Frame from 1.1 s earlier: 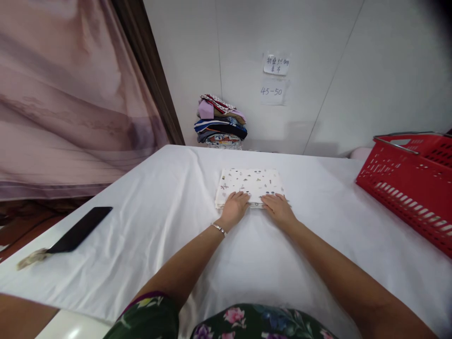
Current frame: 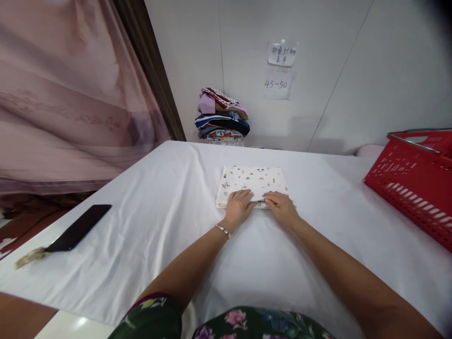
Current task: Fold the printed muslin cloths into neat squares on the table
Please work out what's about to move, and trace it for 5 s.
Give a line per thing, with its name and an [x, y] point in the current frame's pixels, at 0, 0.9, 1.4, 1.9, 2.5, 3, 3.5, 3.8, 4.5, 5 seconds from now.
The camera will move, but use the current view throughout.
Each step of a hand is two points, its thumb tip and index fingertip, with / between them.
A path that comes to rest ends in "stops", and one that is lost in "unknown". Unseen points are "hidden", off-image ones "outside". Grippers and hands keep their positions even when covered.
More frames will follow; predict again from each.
left hand: [255, 204]/[255, 196] [250, 202]/[258, 198] [248, 201]/[257, 197] [253, 207]/[256, 202] [251, 206]/[255, 202] [243, 201]/[251, 199] [231, 206]/[241, 200] [222, 204]/[232, 199] [260, 211]/[262, 197] [257, 215]/[260, 199]
right hand: [266, 199]/[261, 200] [269, 205]/[261, 202] [267, 207]/[261, 205] [271, 208]/[266, 205] [279, 205]/[271, 197] [284, 200]/[275, 199] [290, 208]/[275, 202] [290, 210]/[275, 202] [288, 211]/[275, 205] [260, 208]/[256, 195]

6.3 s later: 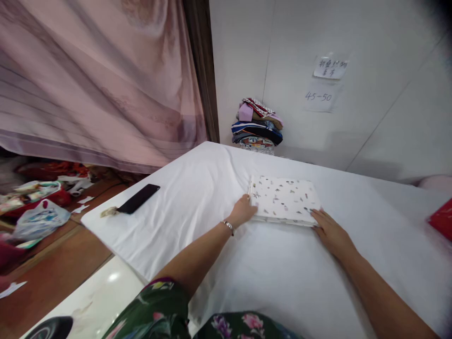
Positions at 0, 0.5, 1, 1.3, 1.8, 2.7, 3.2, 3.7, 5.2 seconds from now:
white printed muslin cloth: [284, 199] [288, 209] [287, 208] [287, 208] [287, 208] [286, 210] [286, 209] [286, 209] [290, 207]
left hand: [255, 209]/[250, 200] [259, 211]/[253, 203] [258, 204]/[253, 194] [269, 204]/[264, 190] [276, 209]/[269, 196] [276, 210]/[270, 196] [276, 209]/[269, 197] [275, 208]/[270, 197] [332, 221]/[329, 222]
right hand: [317, 226]/[310, 214] [326, 237]/[318, 224] [324, 239]/[318, 224] [325, 240]/[317, 224] [320, 225]/[315, 210] [309, 194]/[314, 189] [307, 189]/[315, 185] [312, 192]/[318, 191] [342, 232]/[340, 213]

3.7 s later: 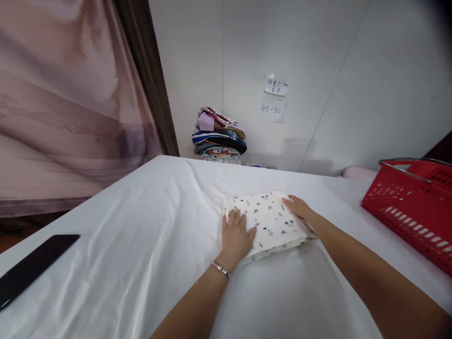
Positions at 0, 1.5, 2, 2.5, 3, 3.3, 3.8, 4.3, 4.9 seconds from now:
white printed muslin cloth: [263, 223] [269, 224] [270, 224] [270, 225] [270, 225] [270, 225] [272, 225] stops
left hand: [254, 228]/[246, 215] [308, 228]/[305, 229] [306, 230]/[306, 226] [304, 235]/[304, 233] [295, 238]/[299, 230] [282, 244]/[286, 238] [263, 246]/[272, 237] [246, 254]/[260, 240] [285, 244]/[285, 240]
right hand: [283, 199]/[288, 197] [318, 237]/[311, 217] [313, 237]/[308, 220] [317, 236]/[309, 221] [313, 232]/[308, 218] [313, 233]/[308, 219] [315, 236]/[309, 218] [314, 235]/[309, 219] [313, 237]/[307, 231]

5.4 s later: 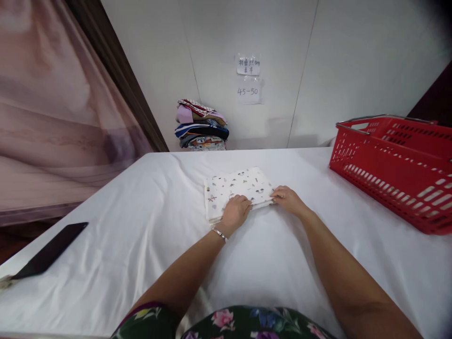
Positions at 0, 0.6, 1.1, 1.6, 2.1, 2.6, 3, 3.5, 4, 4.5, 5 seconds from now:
left hand: [252, 206]/[251, 206] [253, 203]/[253, 204] [257, 206]/[255, 201] [255, 204]/[255, 203] [251, 207]/[256, 201] [248, 202]/[253, 200] [248, 203]/[253, 200] [249, 202]/[253, 201] [249, 207]/[250, 200] [250, 205]/[252, 200] [239, 210]/[244, 203]

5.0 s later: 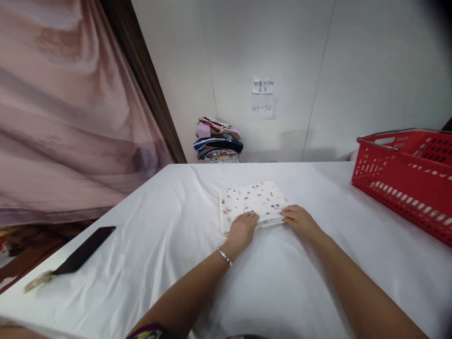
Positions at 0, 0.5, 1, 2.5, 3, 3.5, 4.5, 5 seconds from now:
left hand: [255, 224]/[260, 218] [236, 225]/[244, 220] [240, 231]/[242, 223] [229, 194]/[220, 194] [225, 192]/[217, 189] [242, 206]/[237, 198] [251, 227]/[253, 215] [250, 225]/[253, 215]
right hand: [285, 218]/[277, 216] [284, 218]/[277, 216] [284, 219]/[279, 217] [267, 234]/[259, 218] [267, 234]/[258, 217] [267, 233]/[258, 217] [296, 209]/[294, 208] [293, 213]/[291, 206]

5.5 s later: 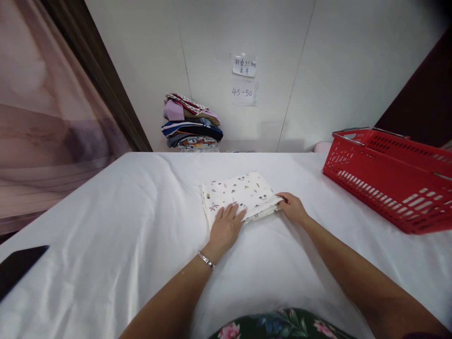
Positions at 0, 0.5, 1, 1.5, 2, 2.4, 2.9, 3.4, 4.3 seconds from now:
right hand: [281, 201]/[275, 196] [281, 203]/[275, 197] [282, 203]/[278, 196] [281, 204]/[279, 200] [278, 210]/[274, 198] [278, 211]/[274, 199] [274, 215]/[267, 202] [273, 216]/[266, 203] [266, 222]/[259, 209]

